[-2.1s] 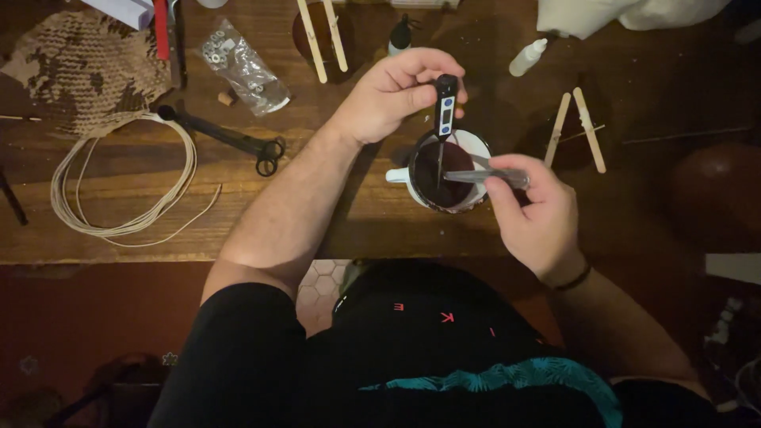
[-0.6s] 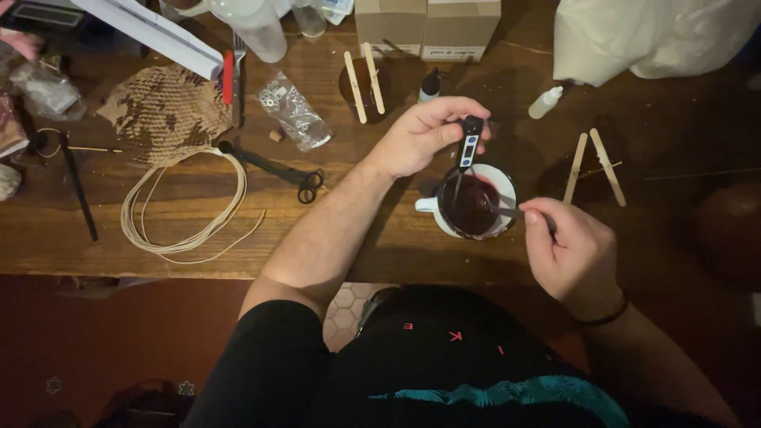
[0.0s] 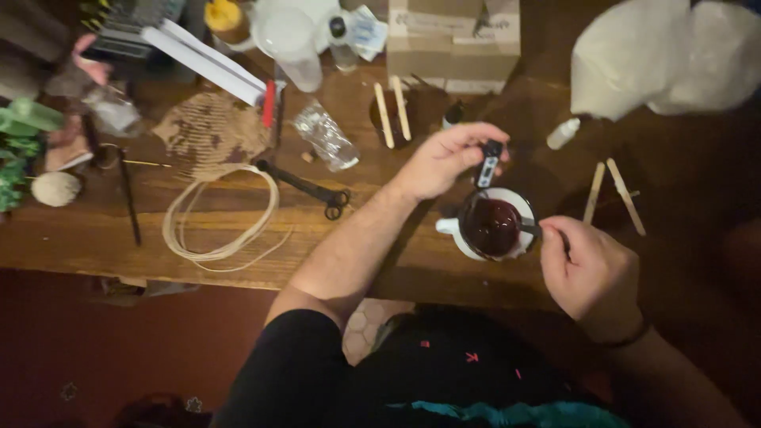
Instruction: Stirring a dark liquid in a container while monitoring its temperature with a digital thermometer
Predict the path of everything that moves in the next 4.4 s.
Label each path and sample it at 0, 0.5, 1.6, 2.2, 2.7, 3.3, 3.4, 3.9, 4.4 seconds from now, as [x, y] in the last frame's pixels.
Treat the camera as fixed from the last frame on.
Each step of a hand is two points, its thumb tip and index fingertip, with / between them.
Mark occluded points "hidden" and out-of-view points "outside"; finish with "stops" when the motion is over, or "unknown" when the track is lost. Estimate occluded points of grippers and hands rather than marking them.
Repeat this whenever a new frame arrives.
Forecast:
flat metal stirrer: [530, 228] [523, 241] [515, 223] [515, 223] [528, 221] [531, 228] [523, 221] [529, 225] [529, 238]
right hand: [552, 229]/[544, 224] [541, 233]/[531, 230] [534, 224]/[524, 216] [536, 224]/[527, 216] [546, 220]/[537, 218] [553, 222]/[546, 220] [546, 220]/[537, 215] [549, 223]/[541, 218] [546, 222]/[537, 223]

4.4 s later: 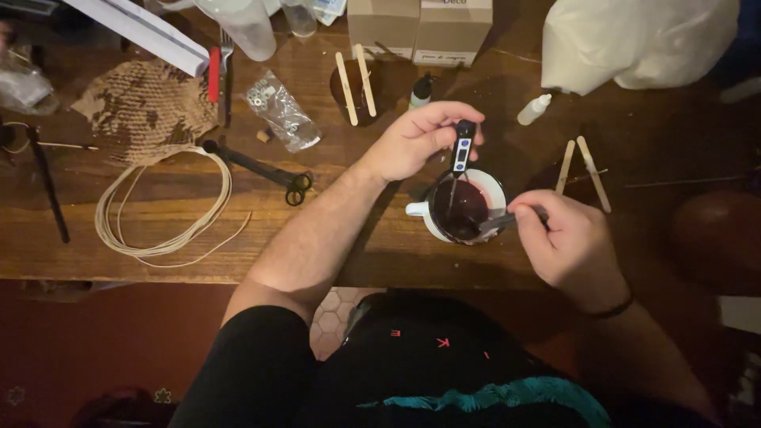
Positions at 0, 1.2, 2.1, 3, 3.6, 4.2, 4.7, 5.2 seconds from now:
flat metal stirrer: [504, 220] [491, 213] [502, 198] [502, 209] [499, 216] [503, 212] [493, 212] [495, 202]
right hand: [521, 204]/[513, 204] [510, 205]/[498, 202] [521, 196]/[512, 190] [520, 200]/[512, 197] [518, 204]/[507, 200] [520, 201]/[511, 197] [512, 202]/[503, 198] [515, 198]/[504, 190]

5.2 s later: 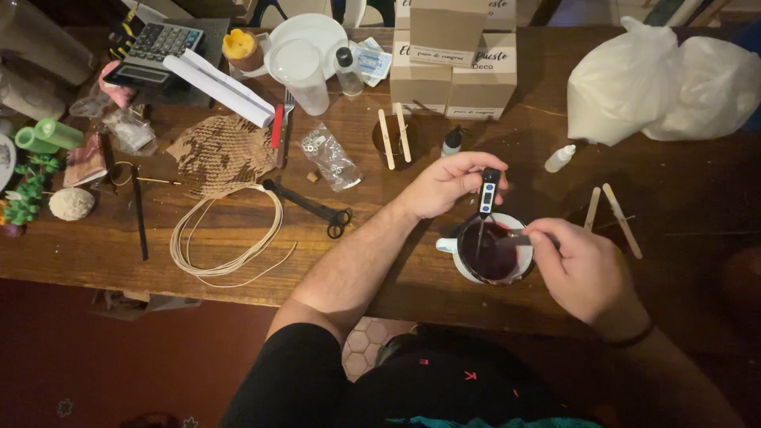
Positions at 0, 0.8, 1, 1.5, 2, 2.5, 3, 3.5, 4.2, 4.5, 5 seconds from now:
flat metal stirrer: [520, 240] [521, 253] [530, 243] [533, 245] [531, 247] [529, 251] [519, 256] [516, 253] [520, 260] [529, 239] [532, 254]
right hand: [539, 237]/[529, 230] [539, 244]/[532, 240] [548, 238]/[541, 233] [549, 236]/[543, 232] [550, 236]/[543, 235] [549, 239]/[539, 241] [536, 245]/[526, 243] [535, 245]/[526, 240] [536, 249]/[527, 248] [550, 235]/[542, 230] [554, 245]/[544, 246]

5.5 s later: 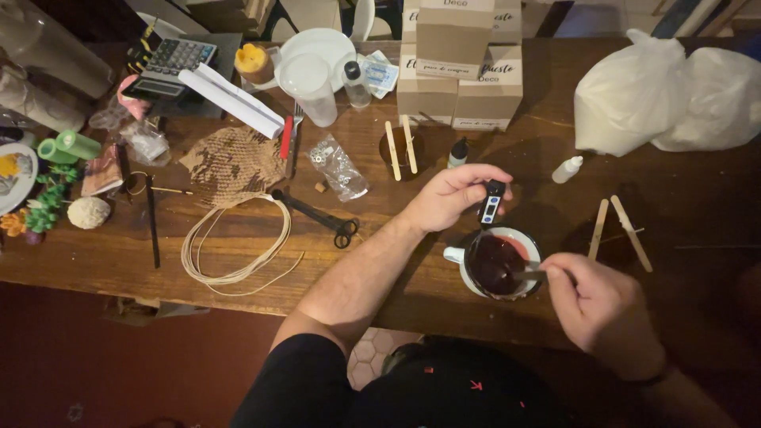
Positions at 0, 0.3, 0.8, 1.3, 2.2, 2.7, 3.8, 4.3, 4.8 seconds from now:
flat metal stirrer: [534, 275] [524, 286] [540, 264] [522, 284] [516, 290] [539, 264] [526, 282] [542, 260] [520, 287]
right hand: [554, 269]/[545, 268] [542, 280]/[533, 274] [558, 265]/[549, 264] [540, 281]/[534, 273] [532, 286]/[527, 283] [559, 262]/[551, 265] [544, 278]/[535, 271] [563, 257]/[554, 256] [538, 280]/[532, 273]

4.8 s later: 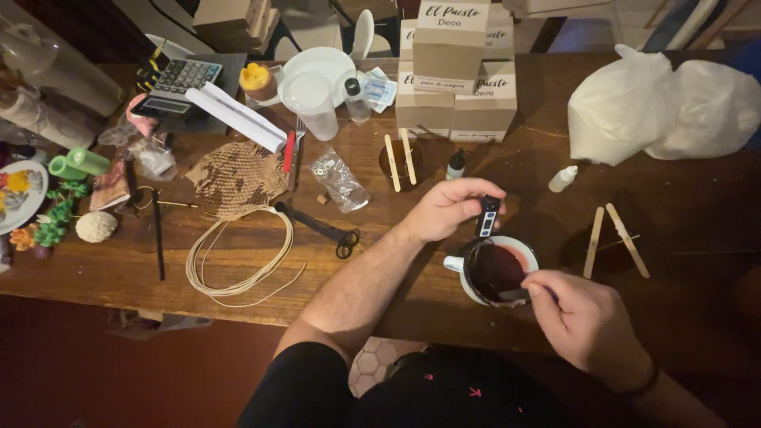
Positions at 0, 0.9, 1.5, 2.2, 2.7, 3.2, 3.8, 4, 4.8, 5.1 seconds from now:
flat metal stirrer: [517, 294] [516, 295] [533, 274] [533, 273] [519, 296] [534, 271] [537, 273] [536, 275] [537, 269] [531, 283]
right hand: [534, 287]/[529, 280] [537, 287]/[528, 284] [552, 271]/[543, 273] [555, 270]/[544, 272] [541, 291]/[530, 284] [555, 269]/[545, 266] [559, 269]/[548, 271] [555, 272]/[546, 274] [559, 268]/[549, 267] [550, 278]/[541, 278]

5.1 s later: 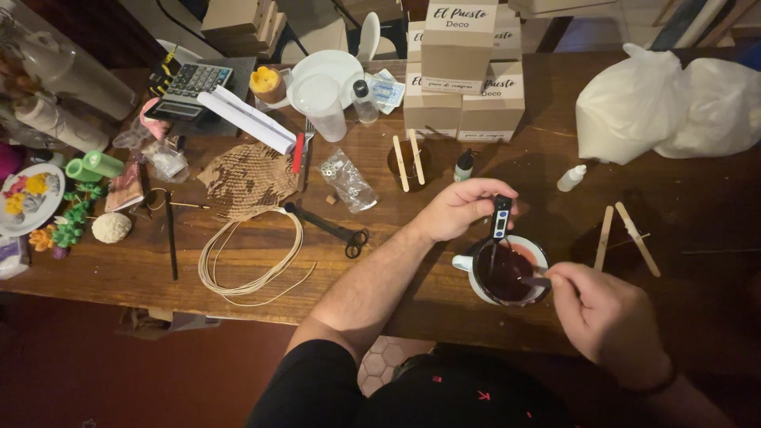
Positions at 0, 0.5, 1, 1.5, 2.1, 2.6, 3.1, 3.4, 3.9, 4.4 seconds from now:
flat metal stirrer: [540, 282] [548, 267] [537, 281] [537, 266] [533, 264] [537, 259] [541, 261] [547, 275] [535, 281] [538, 282]
right hand: [559, 276]/[550, 277] [568, 264]/[559, 263] [555, 269]/[544, 270] [556, 260]/[544, 258] [552, 256]/[540, 257] [557, 254]/[544, 256] [562, 258]/[549, 259] [567, 267]/[554, 269] [558, 274]/[545, 272] [558, 280]/[550, 277]

